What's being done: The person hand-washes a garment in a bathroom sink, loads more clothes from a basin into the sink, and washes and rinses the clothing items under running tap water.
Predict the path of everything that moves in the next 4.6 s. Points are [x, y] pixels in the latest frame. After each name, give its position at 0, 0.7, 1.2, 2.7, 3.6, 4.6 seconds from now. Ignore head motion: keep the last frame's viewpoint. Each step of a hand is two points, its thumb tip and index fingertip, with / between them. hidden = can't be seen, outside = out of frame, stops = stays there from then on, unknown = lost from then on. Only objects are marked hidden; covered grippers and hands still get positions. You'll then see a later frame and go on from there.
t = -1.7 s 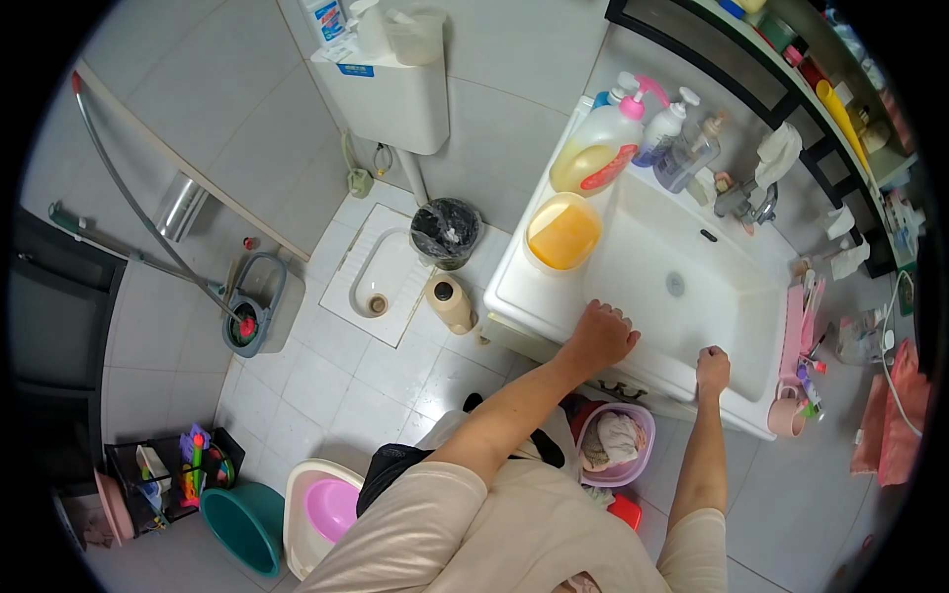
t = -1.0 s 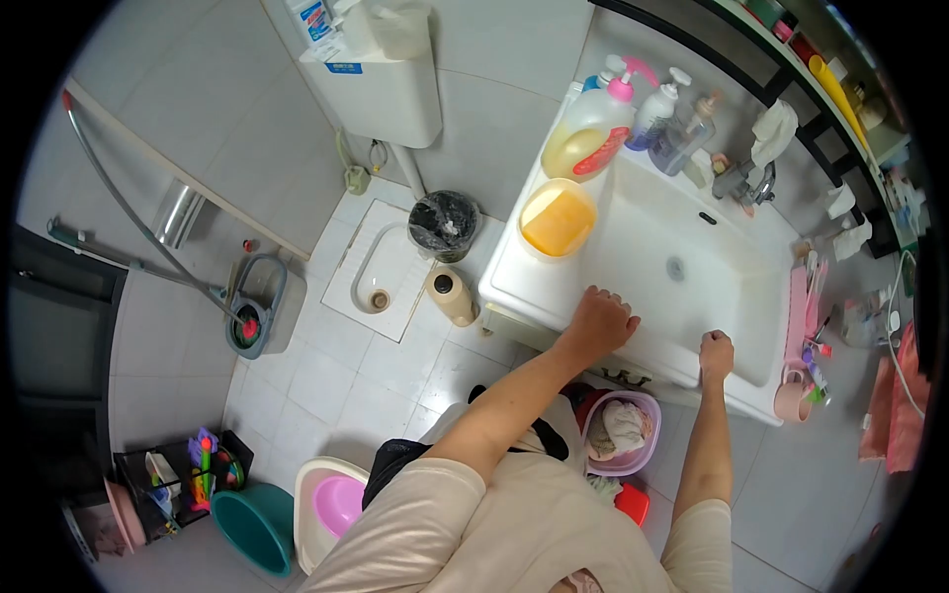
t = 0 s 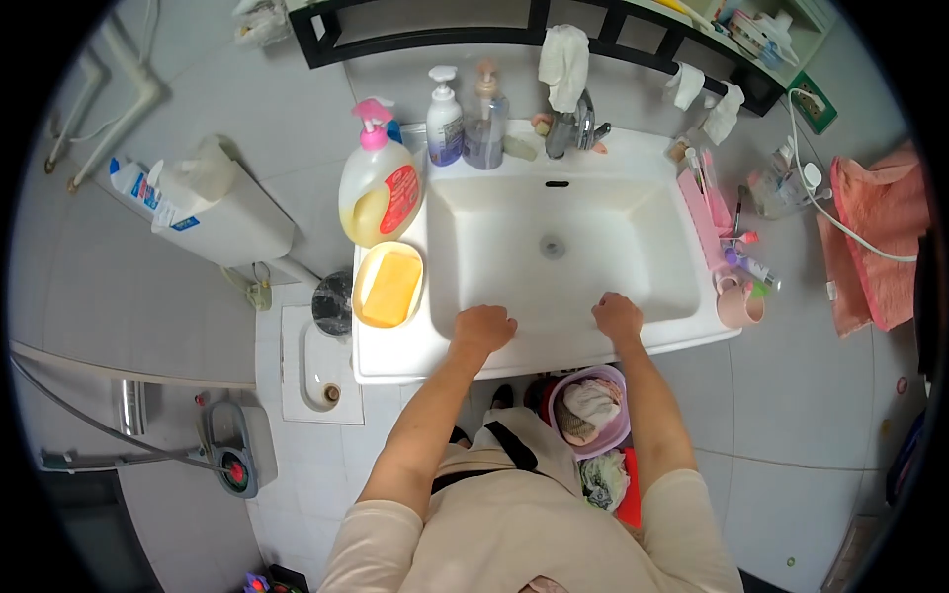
left hand: [510, 320]/[499, 326] [492, 313]/[492, 285] [503, 306]/[497, 275] [508, 303]/[503, 268] [513, 301]/[506, 266] unknown
right hand: [600, 307]/[603, 309] [554, 287]/[562, 259] [549, 273]/[554, 247] [566, 191]/[552, 197] [590, 149]/[603, 137] [551, 262]/[556, 255]

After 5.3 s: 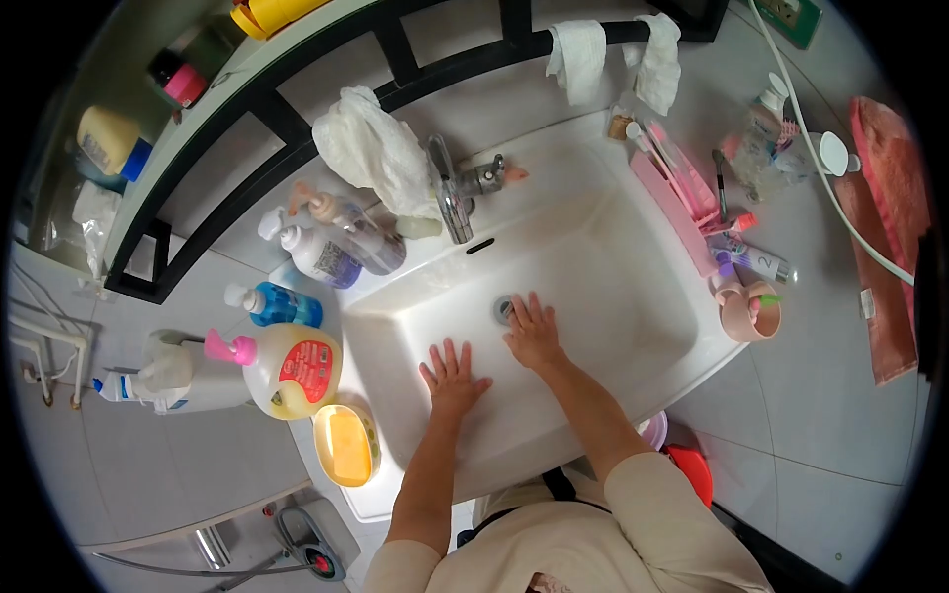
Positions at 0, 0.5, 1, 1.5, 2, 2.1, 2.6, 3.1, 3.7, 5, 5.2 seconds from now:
right hand: [507, 334]/[514, 315] [508, 337]/[514, 317] [510, 337]/[514, 317] [492, 180]/[503, 149] [495, 166]/[485, 144] [497, 163]/[489, 145] [495, 160]/[490, 147] [512, 155]/[509, 144] [518, 158]/[519, 145] [716, 418]/[716, 408] [690, 475]/[689, 469]

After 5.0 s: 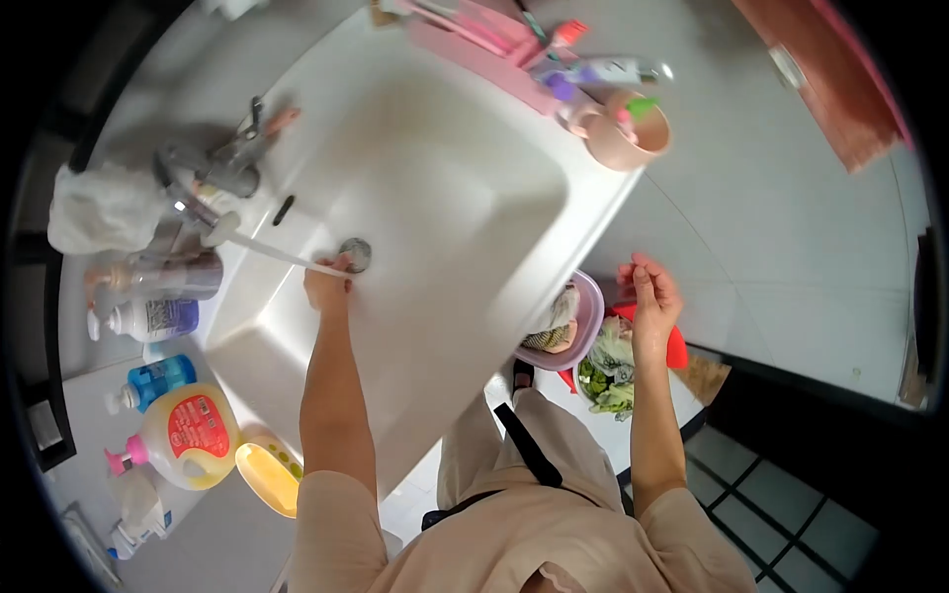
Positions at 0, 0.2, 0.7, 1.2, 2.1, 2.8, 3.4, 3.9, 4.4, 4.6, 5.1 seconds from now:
purple plastic basin: [564, 322] [564, 322] [564, 322] [553, 312] [671, 400] [351, 346] [391, 449] [616, 363] [544, 327] [543, 323] [561, 336]
small orange garment: hidden hidden hidden [577, 300] [708, 301] [382, 209] [348, 233] stops
striped garment with yellow trim: [559, 339] [559, 339] [559, 339] [559, 339] [642, 446] [284, 401] [373, 346] [375, 346] [384, 339] [381, 340] [369, 353]
large peach garment: hidden [565, 331] [565, 331] [565, 331] [675, 405] [359, 299] [300, 333] stops
white garment: [558, 311] [558, 311] [558, 311] [558, 311] [641, 366] hidden hidden hidden hidden hidden hidden
left hand: [348, 256]/[342, 269] [342, 253]/[339, 266] [463, 242]/[451, 236] [499, 325]/[492, 318] [518, 389]/[503, 357] [311, 350]/[318, 326] [322, 360]/[333, 339] [334, 347]/[353, 335] [335, 347]/[363, 331] [331, 347]/[356, 332] [344, 366]/[334, 354]
right hand: [638, 270]/[632, 258] [644, 337]/[640, 330] [617, 367]/[613, 362] [592, 321]/[598, 320] [749, 415]/[772, 389] [341, 404]/[323, 373] [621, 370]/[650, 293] [672, 381]/[675, 369] [584, 338]/[590, 333] [591, 333]/[597, 327] [376, 304]/[369, 295]

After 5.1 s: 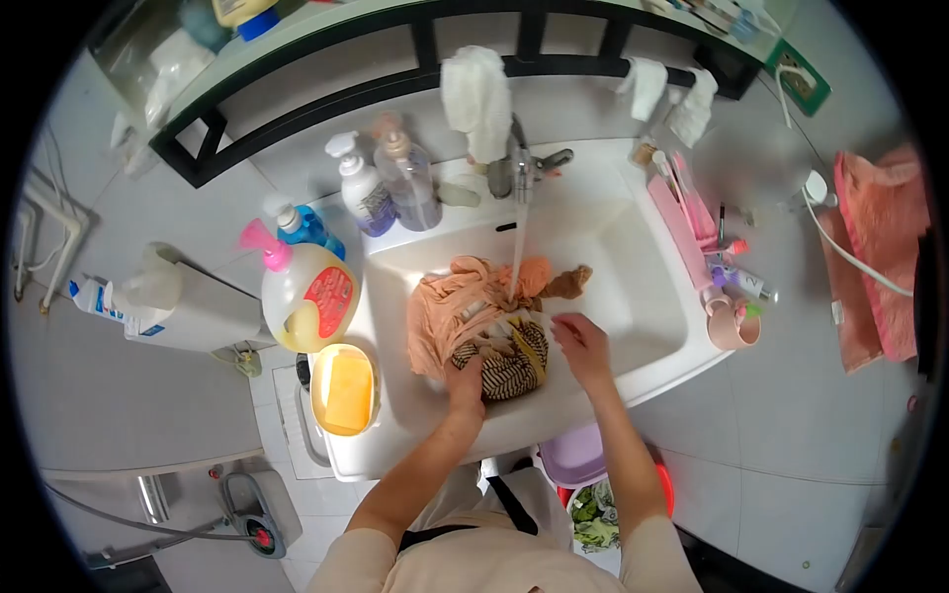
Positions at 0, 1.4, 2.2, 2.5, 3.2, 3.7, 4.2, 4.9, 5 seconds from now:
small orange garment: [532, 276] [540, 270] [552, 275] [547, 275] [525, 279] [543, 279] [535, 278] [526, 269] [527, 265]
left hand: [479, 355]/[468, 344] [547, 259]/[539, 255] [545, 262]/[544, 252] [536, 300]/[537, 282] [540, 316]/[534, 292] [515, 273]/[502, 256] [526, 260]/[518, 253] [489, 254]/[482, 256] [496, 261]/[494, 267]
right hand: [561, 329]/[558, 321] [550, 267]/[540, 268] [573, 255]/[571, 254] [561, 259]/[572, 249] [514, 280]/[522, 275] [572, 278]/[579, 280] [561, 262]/[556, 265] [565, 269]/[567, 261] [560, 261]/[564, 254]

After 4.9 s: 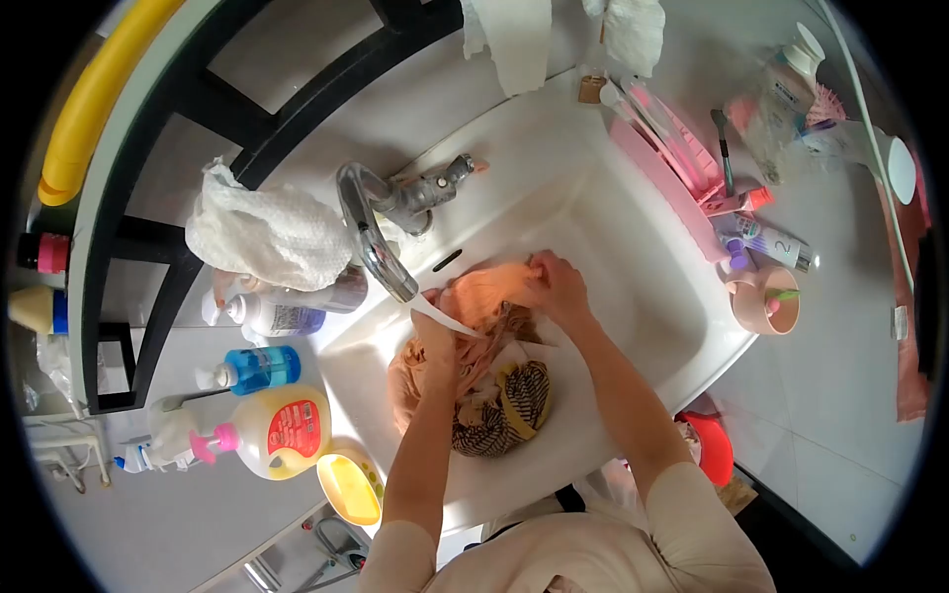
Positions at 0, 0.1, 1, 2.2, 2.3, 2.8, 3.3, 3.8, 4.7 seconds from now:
small orange garment: [491, 291] [486, 294] [472, 321] [480, 316] [485, 322] [508, 367] [491, 369] [493, 385] [525, 363]
left hand: [441, 293]/[437, 293] [445, 310]/[448, 311] [434, 334]/[462, 318] [489, 344]/[481, 324] [481, 350]/[478, 326] [483, 385]/[495, 354] [487, 407]/[482, 393] [495, 429]/[484, 412] [537, 440]/[507, 421]
right hand: [533, 281]/[533, 270] [520, 282]/[522, 274] [460, 306]/[458, 292] [443, 305]/[438, 295] [447, 294]/[442, 286] [422, 342]/[417, 343] [434, 372]/[426, 351] [415, 402]/[409, 400] [507, 423]/[509, 399]

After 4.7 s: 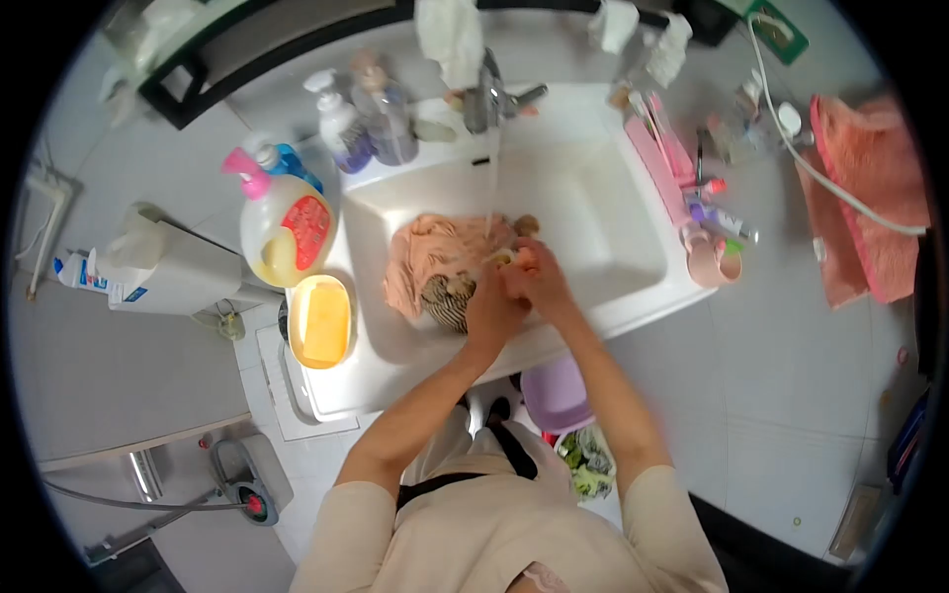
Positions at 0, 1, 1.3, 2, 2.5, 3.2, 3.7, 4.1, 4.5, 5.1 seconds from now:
small orange garment: [519, 261] [549, 376] [549, 376] [549, 376] [549, 376] [549, 376] [549, 376] [549, 376] [549, 376] hidden
brown sock: [525, 227] [525, 227] [525, 230] [510, 231] [502, 238] [517, 240] [612, 307] [609, 364] [587, 360] hidden
striped garment with yellow trim: [449, 301] [495, 285] [465, 300] [432, 248] [425, 265] [438, 253] [470, 249] [579, 250] [551, 263] [559, 202]
large peach garment: [433, 254] [433, 254] [433, 254] [433, 254] [433, 254] [433, 254] [433, 254] [433, 254] [433, 254] [443, 237]
left hand: [534, 293]/[511, 274] [498, 313]/[487, 276] [445, 275]/[446, 272] [443, 251]/[422, 240] [485, 231]/[477, 215] [454, 287]/[438, 245] [468, 278]/[475, 257] [538, 265]/[540, 242] [520, 282]/[516, 265] [493, 271]/[485, 234]
right hand: [518, 264]/[520, 250] [565, 283]/[564, 276] [522, 235]/[529, 228] [502, 231]/[506, 232] [498, 206]/[494, 201] [517, 209]/[515, 233] [606, 305]/[605, 294] [618, 361]/[623, 349] [555, 275]/[562, 257] [574, 210]/[575, 214]

